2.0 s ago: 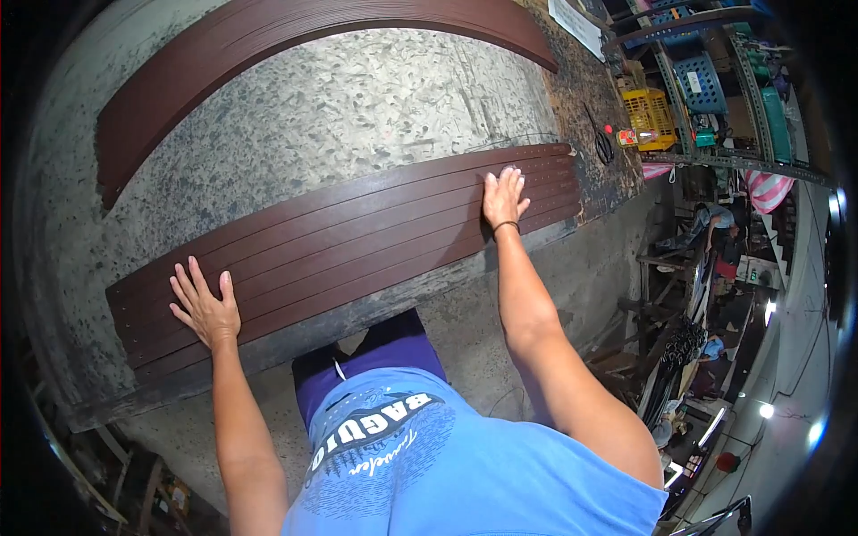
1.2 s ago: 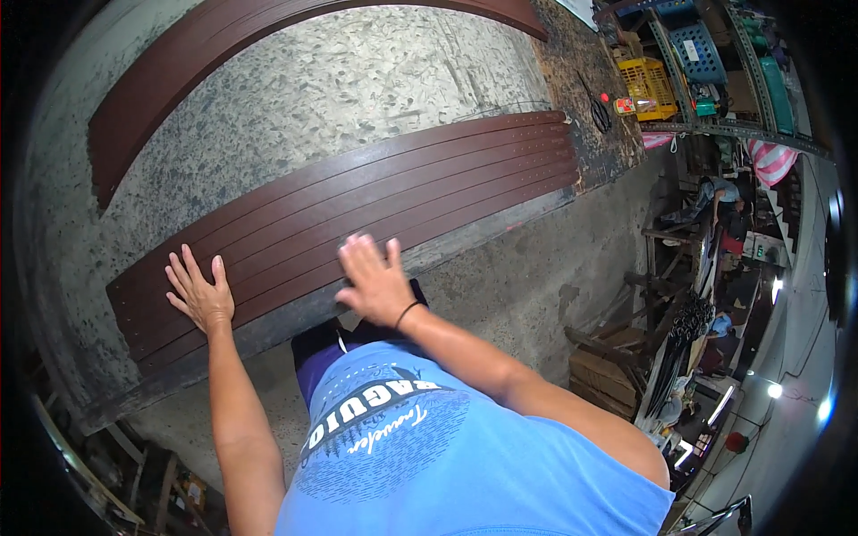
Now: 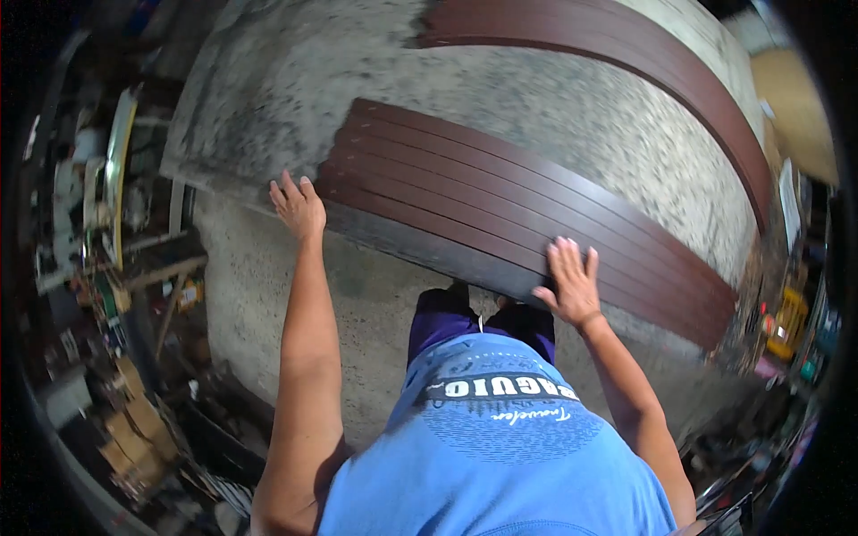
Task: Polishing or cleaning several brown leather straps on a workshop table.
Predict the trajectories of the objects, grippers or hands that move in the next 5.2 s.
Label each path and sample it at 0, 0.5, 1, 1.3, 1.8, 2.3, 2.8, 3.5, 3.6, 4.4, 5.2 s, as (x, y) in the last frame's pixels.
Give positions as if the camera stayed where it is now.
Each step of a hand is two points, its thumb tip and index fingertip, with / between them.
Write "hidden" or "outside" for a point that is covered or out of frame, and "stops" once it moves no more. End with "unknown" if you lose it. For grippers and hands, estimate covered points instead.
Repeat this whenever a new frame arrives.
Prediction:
small dark polishing cloth: hidden (351, 174) (372, 178) (394, 185) (407, 195) (422, 181) (436, 129) (382, 112) (417, 135) (505, 182) (377, 200)
left hand: (313, 175)/(292, 166) (314, 189)/(301, 177) (326, 179)/(304, 175) (333, 179)/(303, 176) (321, 185)/(303, 177) (317, 188)/(303, 178) (319, 190)/(304, 180) (320, 188)/(304, 177) (317, 191)/(302, 181) (313, 190)/(298, 181) (343, 180)/(305, 176)
right hand: (532, 291)/(552, 246) (362, 230)/(347, 188) (385, 234)/(373, 190) (401, 239)/(388, 197) (405, 238)/(389, 201) (422, 223)/(407, 182) (428, 166)/(430, 124) (388, 161)/(384, 121) (418, 180)/(411, 138) (510, 194)/(501, 181) (382, 206)/(376, 204)

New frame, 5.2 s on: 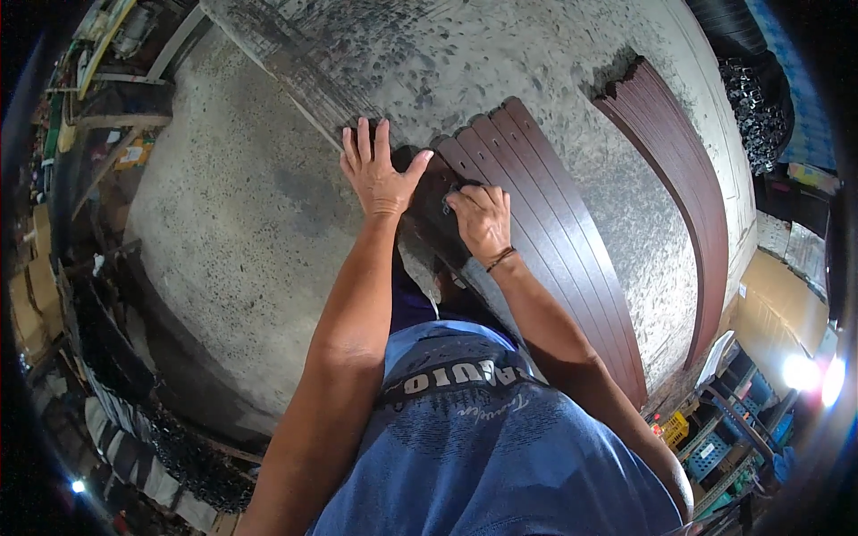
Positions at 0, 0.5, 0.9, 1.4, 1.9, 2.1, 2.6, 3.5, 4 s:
small dark polishing cloth: (456, 198) (462, 209) (456, 196) (462, 211) (472, 221) (524, 262) (540, 276) (449, 190) (459, 211)
right hand: (458, 207)/(452, 202) (464, 212)/(457, 204) (464, 210)/(455, 201) (466, 216)/(458, 209) (476, 228)/(470, 221) (525, 263)/(524, 257) (535, 278)/(542, 273) (460, 203)/(453, 190) (464, 216)/(456, 205)

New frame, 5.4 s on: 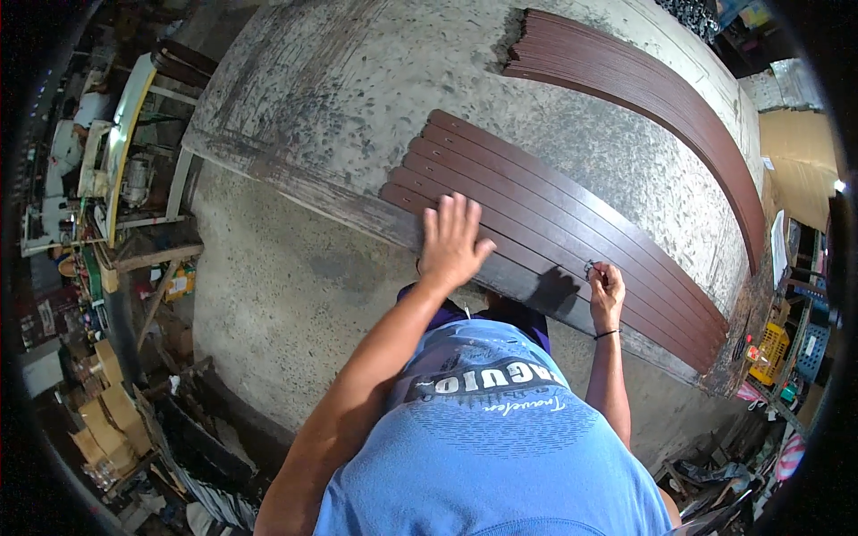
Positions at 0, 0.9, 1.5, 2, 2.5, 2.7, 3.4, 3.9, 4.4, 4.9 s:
small dark polishing cloth: (594, 271) (498, 175) (466, 161) (474, 164) (463, 159) (486, 172) (500, 178) (511, 187) (490, 176) (512, 185)
left hand: (490, 243)/(475, 203) (433, 155)/(425, 130) stops
right hand: (591, 271)/(594, 269) (502, 177)/(496, 172) (475, 164)/(464, 157) (477, 165)/(467, 159) (474, 164)/(463, 159) (490, 176)/(481, 169) (512, 187)/(503, 179) (514, 189)/(503, 181) (503, 184)/(491, 175) (516, 189)/(504, 182)

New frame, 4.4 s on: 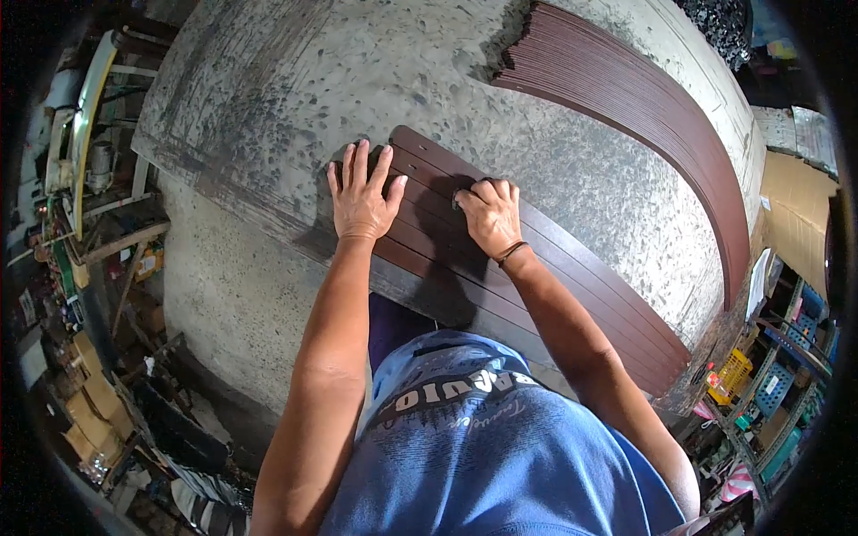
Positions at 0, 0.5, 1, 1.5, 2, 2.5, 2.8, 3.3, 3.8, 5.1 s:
small dark polishing cloth: (460, 201) (483, 215) (460, 199) (500, 218) (462, 194) (467, 205) (481, 215) (454, 193) (484, 215) (577, 406)
left hand: (400, 178)/(388, 146) (399, 180)/(387, 149) (399, 178)/(388, 147) (399, 178)/(387, 147) (398, 178)/(386, 146) (399, 179)/(388, 147) (399, 180)/(388, 148) (399, 179)/(388, 147) (399, 179)/(386, 148) (448, 171)/(441, 135)
right hand: (474, 211)/(462, 201) (487, 219)/(475, 210) (475, 209)/(462, 198) (503, 221)/(504, 209) (469, 199)/(465, 194) (473, 207)/(465, 199) (484, 216)/(475, 205) (470, 204)/(461, 195) (492, 222)/(483, 213) (580, 401)/(581, 399)

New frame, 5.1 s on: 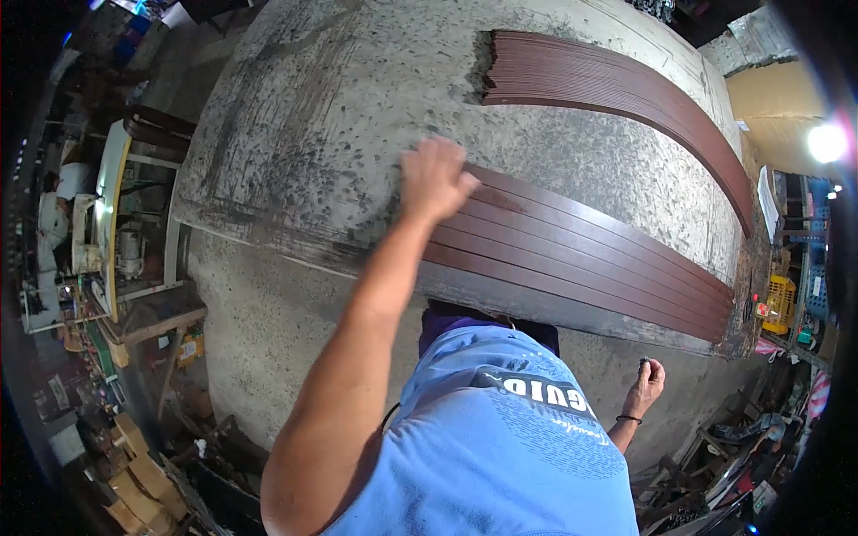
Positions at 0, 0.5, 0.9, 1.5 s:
small dark polishing cloth: (645, 366) (605, 268) (506, 205) (458, 194)
left hand: (465, 182)/(452, 154) (414, 173)/(393, 153) (414, 176)/(392, 159) (416, 181)/(394, 160)
right hand: (646, 360)/(646, 358) (603, 268)/(607, 263) (508, 208)/(506, 205) (461, 195)/(457, 190)

